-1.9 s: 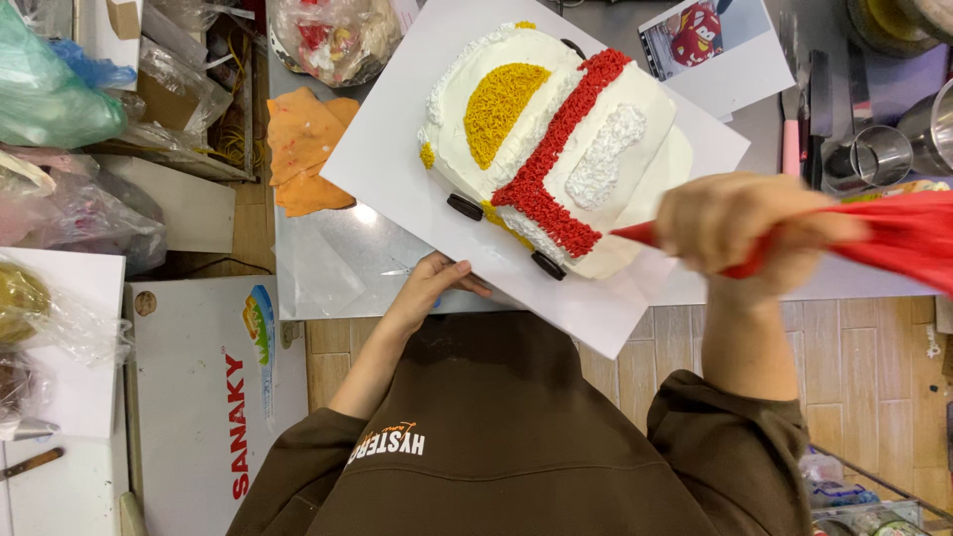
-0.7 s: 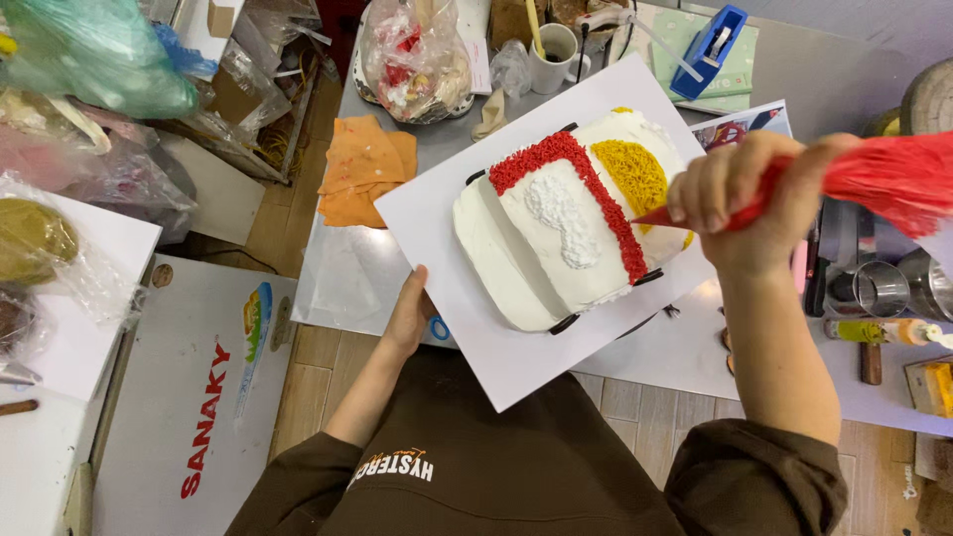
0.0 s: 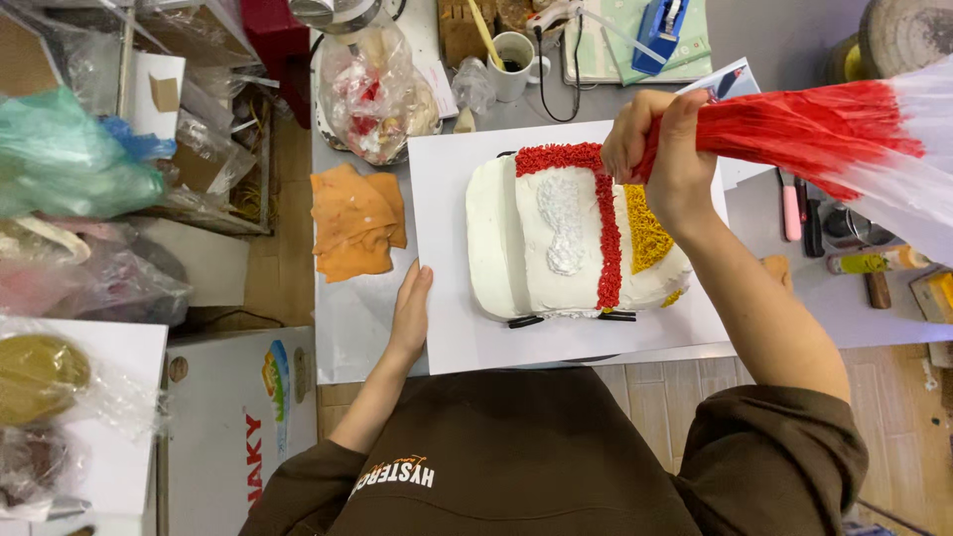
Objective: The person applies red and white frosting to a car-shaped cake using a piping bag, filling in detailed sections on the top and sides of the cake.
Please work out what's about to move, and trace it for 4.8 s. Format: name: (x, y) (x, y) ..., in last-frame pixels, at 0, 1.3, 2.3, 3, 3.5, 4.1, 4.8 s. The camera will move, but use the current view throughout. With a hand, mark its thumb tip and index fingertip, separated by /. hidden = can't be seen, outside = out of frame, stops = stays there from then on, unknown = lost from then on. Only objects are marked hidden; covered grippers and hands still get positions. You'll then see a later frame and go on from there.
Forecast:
piping bag of red frosting: (797, 134) (782, 173) (781, 208) (786, 232) (788, 247) (793, 280) (795, 322)
right hand: (705, 97)/(645, 164) (690, 126)/(642, 185) (697, 164)/(644, 219) (706, 181)/(650, 233) (708, 203)/(652, 254) (697, 240)/(646, 289) (695, 278)/(648, 326)

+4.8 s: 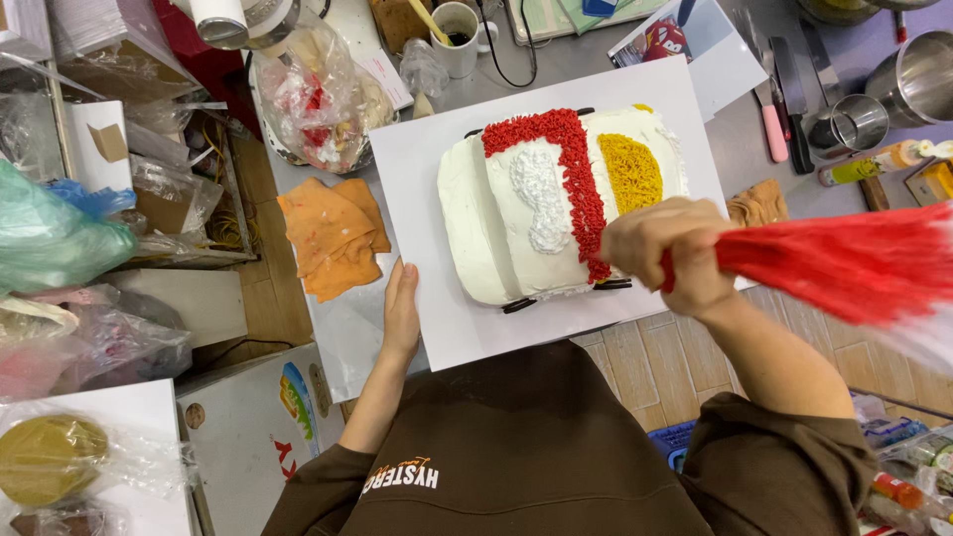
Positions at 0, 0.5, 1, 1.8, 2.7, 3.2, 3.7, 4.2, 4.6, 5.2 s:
piping bag of red frosting: (819, 259) (820, 283) (848, 405) (893, 358) (812, 171) (825, 188) (845, 205) (871, 212) (890, 227) (912, 232)
car-shaped cake on white board: (560, 205) (561, 204) (559, 205) (591, 210) (579, 211) (574, 210) (571, 214) (566, 213) stops
left hand: (409, 266)/(430, 252) (411, 264)/(431, 250) (429, 289)/(429, 260) (467, 307)/(471, 278) (458, 299)/(470, 278) (447, 295)/(462, 279) (444, 294)/(459, 279) (440, 293)/(457, 277) stops
right hand: (706, 239)/(665, 290) (714, 266)/(667, 308) outside/(923, 412) (930, 343)/(808, 323) (716, 136)/(660, 207) (729, 156)/(668, 218) (757, 170)/(690, 229) (792, 163)/(714, 224) (826, 180)/(740, 231) (859, 183)/(762, 233)

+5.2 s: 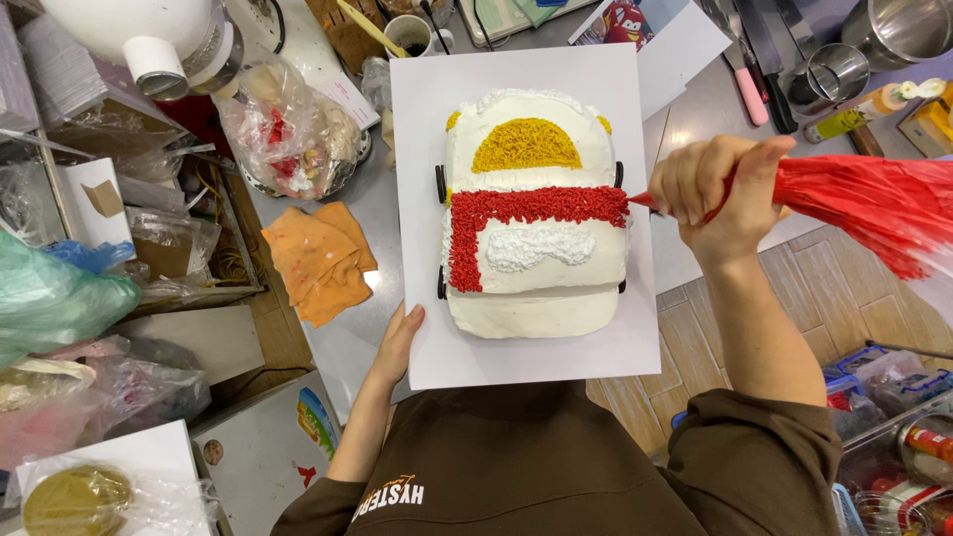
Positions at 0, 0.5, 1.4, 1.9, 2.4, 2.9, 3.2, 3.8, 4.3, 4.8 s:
piping bag of red frosting: (856, 194) (860, 245) (908, 336) (854, 376) (757, 245) (752, 246) (755, 229) (753, 215) (771, 196) (785, 164)
car-shaped cake on white board: (533, 214) (534, 216) (536, 216) (555, 206) (551, 199) (548, 204) stops
left hand: (418, 307)/(436, 289) (419, 307)/(438, 290) (419, 310)/(432, 286) (467, 333)/(466, 294) (458, 306)/(456, 273) (451, 304)/(455, 278) (451, 304)/(457, 281) stops
right hand: (793, 152)/(714, 212) (799, 199)/(721, 249) (920, 328)/(800, 342) (894, 377)/(786, 354) (653, 226)/(614, 275) (652, 231)/(618, 277) (656, 205)/(619, 257) (644, 202)/(616, 256) (674, 179)/(637, 239) (696, 142)/(651, 209)

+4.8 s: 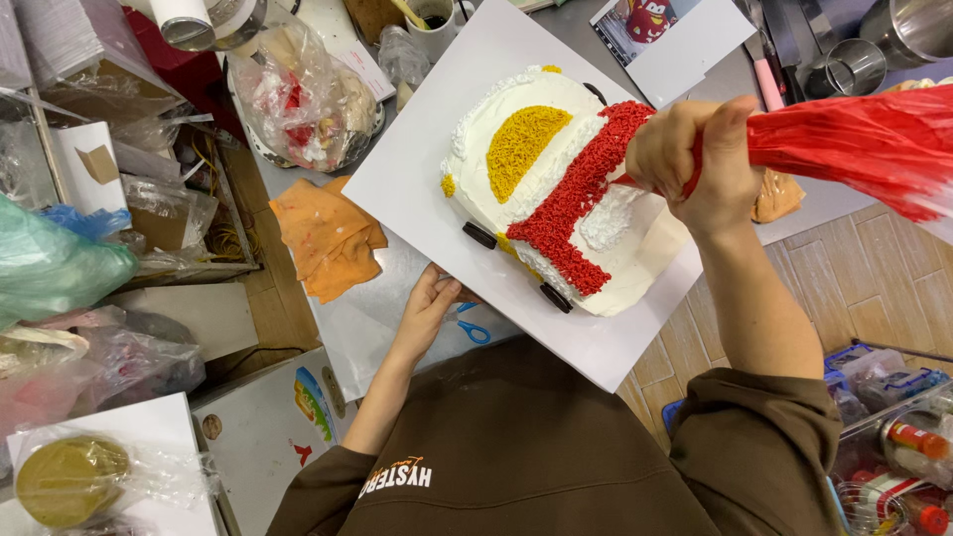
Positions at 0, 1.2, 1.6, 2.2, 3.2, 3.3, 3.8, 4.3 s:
piping bag of red frosting: (837, 140) (862, 103) (867, 104) (847, 135) (805, 192) (812, 179) (808, 173) (834, 153)
right hand: (748, 112)/(686, 186) (793, 62)/(723, 145) (792, 65)/(715, 145) (747, 106)/(691, 177) (685, 183)/(650, 242) (703, 162)/(659, 231) (701, 155)/(657, 222) (724, 132)/(666, 203)

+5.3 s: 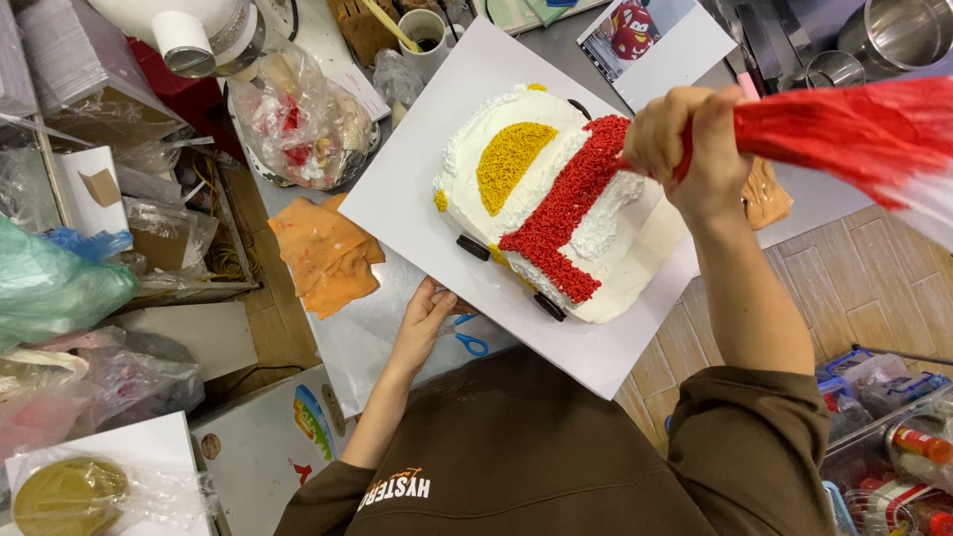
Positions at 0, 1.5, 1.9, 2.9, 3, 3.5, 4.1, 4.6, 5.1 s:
piping bag of red frosting: (834, 128) (867, 311) (896, 333) (813, 49) (816, 51) (827, 56) (846, 63) (858, 82) (869, 94)
left hand: (452, 293)/(460, 276) (436, 321)/(443, 301) (412, 372)/(440, 382) (442, 340)/(475, 302) (441, 344)/(475, 304) (445, 346)/(471, 304) (446, 341)/(466, 300) stops
right hand: (733, 97)/(676, 166) (907, 337)/(819, 325) outside/(894, 339) (695, 70)/(652, 142) (700, 79)/(658, 145) (723, 71)/(674, 137) (744, 85)/(690, 148) (759, 99)/(702, 161) (776, 106)/(712, 169)

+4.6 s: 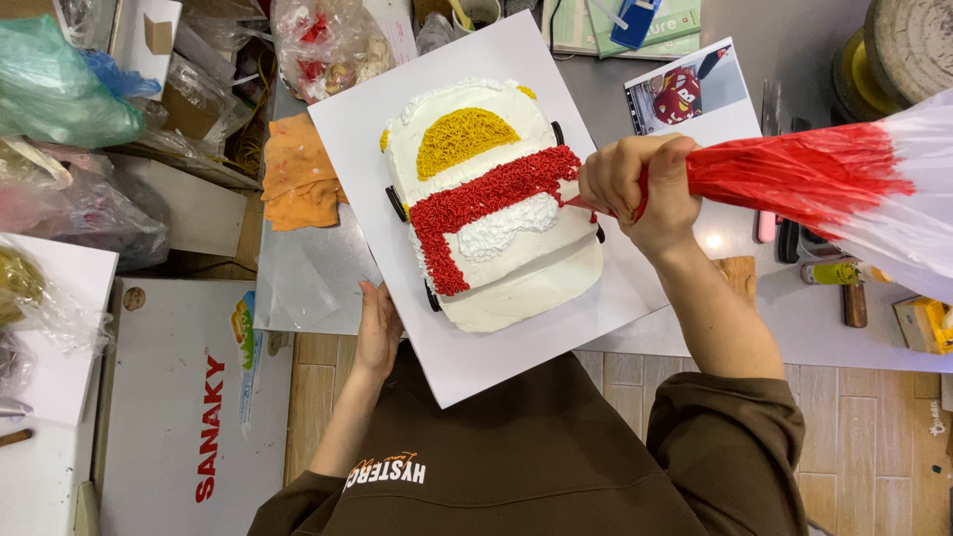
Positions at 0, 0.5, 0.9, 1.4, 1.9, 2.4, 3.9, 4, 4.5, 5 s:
piping bag of red frosting: (797, 176) (803, 193) (796, 194) (786, 205) (773, 208) (759, 215) (720, 223) (716, 216) (723, 214) (718, 246)
left hand: (362, 282)/(409, 264) (362, 282)/(412, 268) (364, 282)/(416, 272) (366, 283)/(416, 272) (365, 283)/(424, 277) (368, 281)/(424, 273) (356, 290)/(422, 282) (356, 291)/(421, 283) (356, 291)/(419, 283) (361, 288)/(421, 274)
right hand: (687, 149)/(636, 205) (699, 163)/(643, 218) (691, 169)/(643, 220) (682, 183)/(631, 231) (662, 191)/(616, 236) (647, 203)/(610, 247) (585, 224)/(574, 261) (581, 216)/(571, 255) (582, 209)/(564, 262) (584, 249)/(581, 275)

